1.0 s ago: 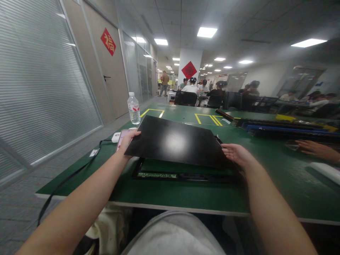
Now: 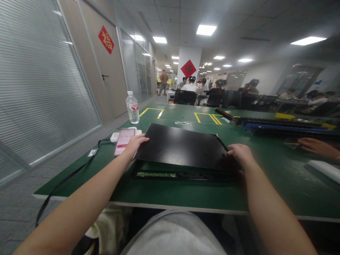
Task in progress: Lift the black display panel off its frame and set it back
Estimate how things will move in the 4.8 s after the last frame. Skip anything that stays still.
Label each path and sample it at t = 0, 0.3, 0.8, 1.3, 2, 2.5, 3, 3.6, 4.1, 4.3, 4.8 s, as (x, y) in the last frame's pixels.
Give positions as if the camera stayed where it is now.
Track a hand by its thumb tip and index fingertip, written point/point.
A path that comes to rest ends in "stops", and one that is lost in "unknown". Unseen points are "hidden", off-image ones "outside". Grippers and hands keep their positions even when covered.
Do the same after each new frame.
black display panel: (182, 145) (182, 147) (184, 147) (184, 148) (185, 148) (185, 147) (185, 147) (185, 148) (186, 150) stops
left hand: (150, 139)/(151, 136) (151, 140)/(150, 138) (153, 143)/(154, 140) (155, 144)/(155, 142) (155, 144)/(155, 140) (155, 145)/(155, 139) (155, 144)/(154, 137) (154, 143)/(155, 137) (154, 144)/(154, 138) (154, 146)/(154, 142) (154, 149)/(154, 146)

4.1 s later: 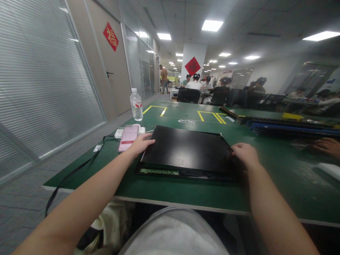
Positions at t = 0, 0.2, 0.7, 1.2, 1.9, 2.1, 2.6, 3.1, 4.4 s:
left hand: (157, 142)/(157, 135) (158, 143)/(157, 139) (157, 146)/(157, 143) (159, 145)/(157, 144) (159, 146)/(157, 144) (158, 146)/(156, 142) (158, 146)/(157, 143) (156, 147)/(154, 141) (156, 146)/(156, 140)
right hand: (234, 149)/(231, 149) (234, 149)/(231, 149) (234, 148)/(231, 149) (234, 149)/(231, 149) (235, 149)/(232, 150) (234, 149)/(232, 150) (234, 149)/(232, 150) (234, 148)/(231, 149) (245, 163)/(245, 158)

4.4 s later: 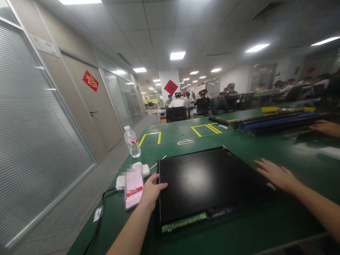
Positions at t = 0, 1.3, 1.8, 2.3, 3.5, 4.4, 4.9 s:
right hand: (258, 168)/(255, 162) (239, 159)/(234, 159) unknown

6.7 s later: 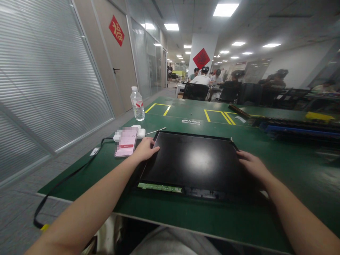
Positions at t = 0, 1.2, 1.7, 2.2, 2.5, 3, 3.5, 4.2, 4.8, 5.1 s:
left hand: (159, 148)/(156, 147) (155, 147)/(157, 142) (156, 149)/(158, 144) (156, 183)/(167, 160) (150, 184)/(166, 158) (147, 181)/(167, 158) (153, 176)/(166, 156) (151, 151)/(156, 148) stops
right hand: (240, 159)/(234, 153) (239, 159)/(234, 153) (239, 159)/(234, 153) (239, 159)/(234, 153) (239, 159)/(235, 153) (241, 160)/(236, 154) (241, 160)/(236, 155) (245, 165)/(239, 160) stops

